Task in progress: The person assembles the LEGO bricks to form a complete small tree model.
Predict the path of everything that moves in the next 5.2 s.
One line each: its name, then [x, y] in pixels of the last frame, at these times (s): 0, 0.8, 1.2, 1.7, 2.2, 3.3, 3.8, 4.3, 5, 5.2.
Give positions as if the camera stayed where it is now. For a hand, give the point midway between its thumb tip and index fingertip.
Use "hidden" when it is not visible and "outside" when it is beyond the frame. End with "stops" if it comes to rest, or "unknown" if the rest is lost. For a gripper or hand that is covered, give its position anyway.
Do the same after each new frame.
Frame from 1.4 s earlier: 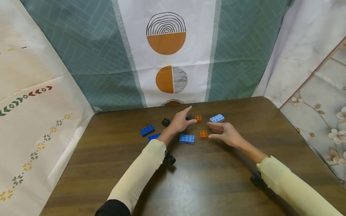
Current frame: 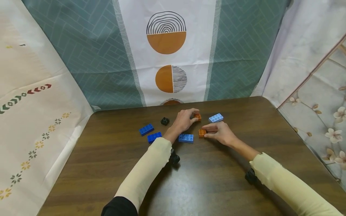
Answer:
orange 2x2 LEGO brick: [198, 118] [189, 121] [182, 127] [176, 136] [178, 142] [180, 148] stops
orange 2x2 LEGO brick: [202, 133] [197, 132] [190, 137] [182, 147] [181, 151] stops
left hand: [197, 115] [188, 120] [181, 126] [175, 135] [177, 143] [178, 149] stops
right hand: [202, 132] [197, 131] [189, 137] [182, 146] [180, 149] stops

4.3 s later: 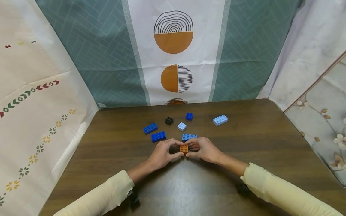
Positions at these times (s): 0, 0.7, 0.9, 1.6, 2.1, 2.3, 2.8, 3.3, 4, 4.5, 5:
left hand: [183, 150] [183, 150] [183, 150] [182, 149] [182, 150] [183, 149] [183, 149] [183, 149] [168, 116] stops

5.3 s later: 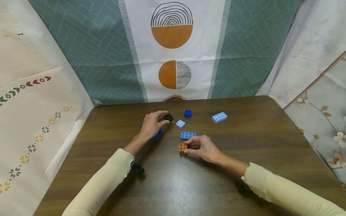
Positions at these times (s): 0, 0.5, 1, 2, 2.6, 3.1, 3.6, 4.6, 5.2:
black 2x2 LEGO brick: [169, 118] [175, 134] [180, 142] [183, 145] stops
left hand: [167, 117] [173, 134] [177, 142] [180, 145] stops

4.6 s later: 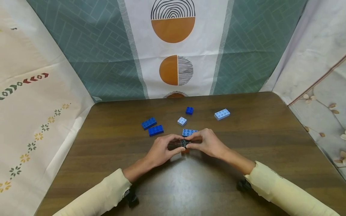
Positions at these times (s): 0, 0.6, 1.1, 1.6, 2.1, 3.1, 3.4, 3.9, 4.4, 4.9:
pale blue 2x4 LEGO brick: [222, 114] [222, 114] [222, 114] [222, 114] [219, 115] [210, 121] [202, 129] [196, 139] [194, 140] [192, 141]
right hand: [184, 144] [184, 143] [197, 120] [220, 107] [219, 113] [210, 120] [200, 130] [195, 138] [193, 139] [191, 142]

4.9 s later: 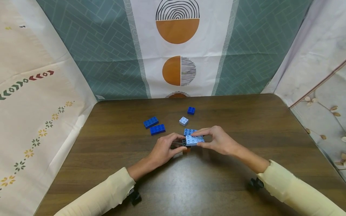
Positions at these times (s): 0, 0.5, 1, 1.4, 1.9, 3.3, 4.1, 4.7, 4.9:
medium blue 2x4 LEGO brick: [190, 132] [190, 132] [190, 132] [190, 132] [190, 132] [187, 132] [172, 135] [173, 140] [175, 141]
left hand: [184, 144] [184, 144] [184, 144] [184, 144] [184, 144] [190, 132] [174, 136] [175, 141] [177, 141]
right hand: [193, 141] [194, 141] [192, 141] [187, 141] stops

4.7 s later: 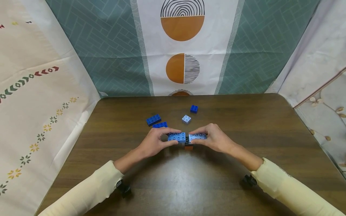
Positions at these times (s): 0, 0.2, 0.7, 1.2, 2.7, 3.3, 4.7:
left hand: [178, 138] [180, 139] [182, 140] [183, 140] [183, 136] [159, 120] [164, 126]

